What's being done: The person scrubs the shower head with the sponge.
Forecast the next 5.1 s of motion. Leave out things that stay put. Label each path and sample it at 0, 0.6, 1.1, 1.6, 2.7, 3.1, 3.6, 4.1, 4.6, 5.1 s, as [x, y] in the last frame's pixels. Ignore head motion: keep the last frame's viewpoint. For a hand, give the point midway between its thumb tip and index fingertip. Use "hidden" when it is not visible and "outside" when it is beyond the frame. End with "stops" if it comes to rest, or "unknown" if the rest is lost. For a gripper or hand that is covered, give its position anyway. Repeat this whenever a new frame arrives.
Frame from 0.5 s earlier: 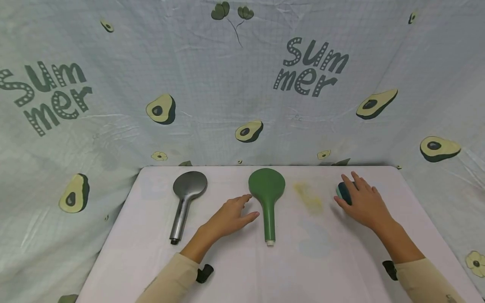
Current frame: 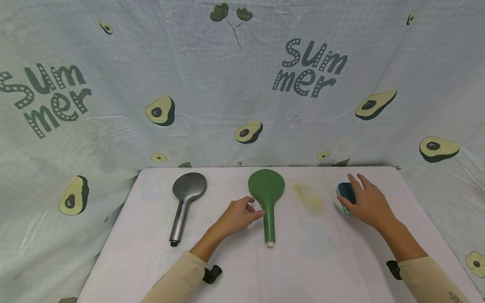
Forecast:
green shower head: [268, 195] [268, 195] [267, 196] [267, 195] [265, 182] [265, 176] [265, 173] [266, 165] [267, 172] [266, 172]
blue and mint sponge: [346, 195] [346, 195] [348, 196] [347, 196] [344, 187] [326, 174] [286, 172] [261, 184] [266, 145] [265, 147]
left hand: [257, 207] [264, 213] [267, 219] [268, 215] [264, 207] [263, 203] stops
right hand: [341, 187] [345, 186] [343, 191] [342, 191] [340, 185] [322, 175] [282, 180] [258, 194] [262, 155] [261, 159]

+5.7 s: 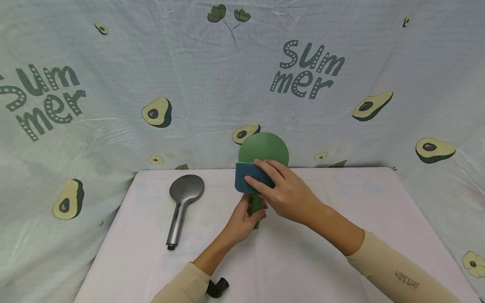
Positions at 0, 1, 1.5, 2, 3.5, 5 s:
green shower head: [262, 158] [261, 163] [251, 166] [249, 169] [251, 163] [273, 158]
blue and mint sponge: [252, 178] [252, 185] [274, 142] [268, 158] [258, 185] [251, 178]
left hand: [259, 200] [258, 201] [254, 197] [252, 197] [249, 197] [262, 197]
right hand: [250, 185] [250, 194] [271, 152] [264, 168] [257, 194] [251, 184]

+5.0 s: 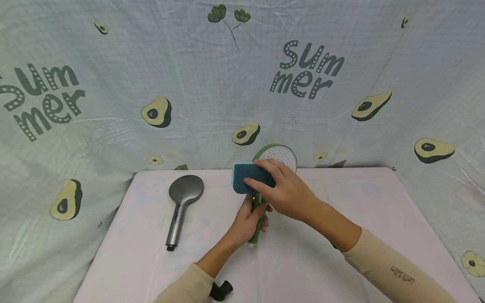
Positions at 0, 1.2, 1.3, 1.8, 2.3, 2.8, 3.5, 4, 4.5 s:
green shower head: [273, 158] [255, 174] [255, 170] [255, 175] [256, 175] [259, 170] [256, 173] [258, 170] [247, 158]
blue and mint sponge: [251, 178] [252, 157] [254, 148] [249, 157] [249, 157] [259, 137] [256, 155] [272, 138] [258, 173]
left hand: [262, 198] [254, 190] [254, 190] [254, 190] [254, 190] [256, 191] [253, 189] [253, 190] [247, 188]
right hand: [251, 184] [250, 165] [251, 156] [247, 168] [247, 167] [254, 148] [253, 164] [267, 149] [254, 182]

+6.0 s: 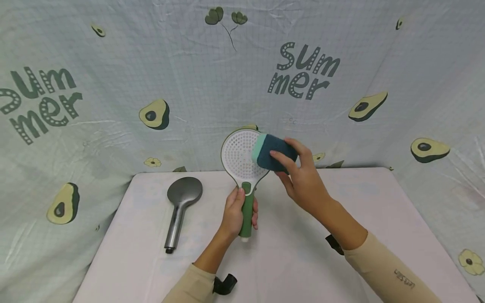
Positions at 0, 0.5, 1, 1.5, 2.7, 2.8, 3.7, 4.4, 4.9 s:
green shower head: [246, 168] [244, 166] [246, 166] [253, 172] [252, 169] [257, 170] [264, 179] [257, 173] [273, 185]
blue and mint sponge: [274, 153] [262, 179] [271, 168] [281, 139] [284, 144] [286, 138] [292, 140] [298, 154] [286, 158]
left hand: [246, 189] [246, 189] [249, 188] [252, 195] [250, 192] [253, 195] [255, 201] [249, 196] [260, 200]
right hand: [270, 164] [260, 188] [270, 175] [281, 147] [284, 148] [285, 141] [295, 146] [301, 161] [284, 167]

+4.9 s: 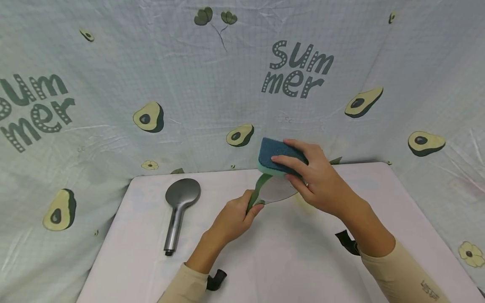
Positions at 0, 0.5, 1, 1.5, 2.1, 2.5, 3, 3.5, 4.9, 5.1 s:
green shower head: [270, 186] [271, 182] [272, 179] [258, 191] [270, 178] [279, 165] [266, 180] [265, 173] [256, 177] [255, 179]
blue and mint sponge: [280, 158] [300, 152] [296, 146] [259, 172] [286, 149] [257, 177] [277, 151] [304, 150] [292, 168] [292, 170]
left hand: [257, 202] [254, 201] [257, 197] [258, 195] [257, 195] [258, 198] [258, 196] [254, 195] [249, 181] [251, 180]
right hand: [279, 168] [299, 160] [292, 155] [258, 181] [280, 158] [253, 187] [271, 161] [306, 151] [290, 173] [292, 175]

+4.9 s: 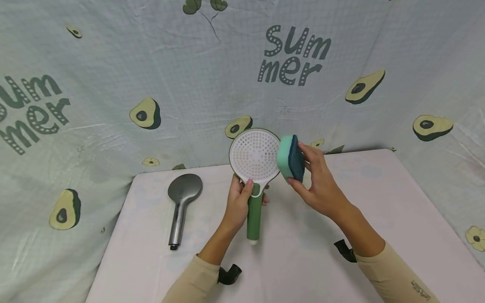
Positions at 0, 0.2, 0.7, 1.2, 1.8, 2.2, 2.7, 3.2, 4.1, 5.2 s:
green shower head: [255, 169] [254, 171] [257, 166] [251, 158] [250, 155] [250, 147] [247, 155] [247, 154] [249, 157] [248, 160]
blue and mint sponge: [291, 158] [292, 161] [287, 159] [273, 162] [261, 202] [266, 164] [263, 225] [267, 165] [263, 182] [256, 185]
left hand: [249, 173] [250, 172] [247, 164] [241, 149] [239, 148] [241, 149] [235, 147] [237, 148] [237, 151] [239, 156]
right hand: [290, 164] [291, 165] [283, 167] [269, 173] [260, 207] [263, 173] [262, 227] [263, 176] [261, 189] [258, 192]

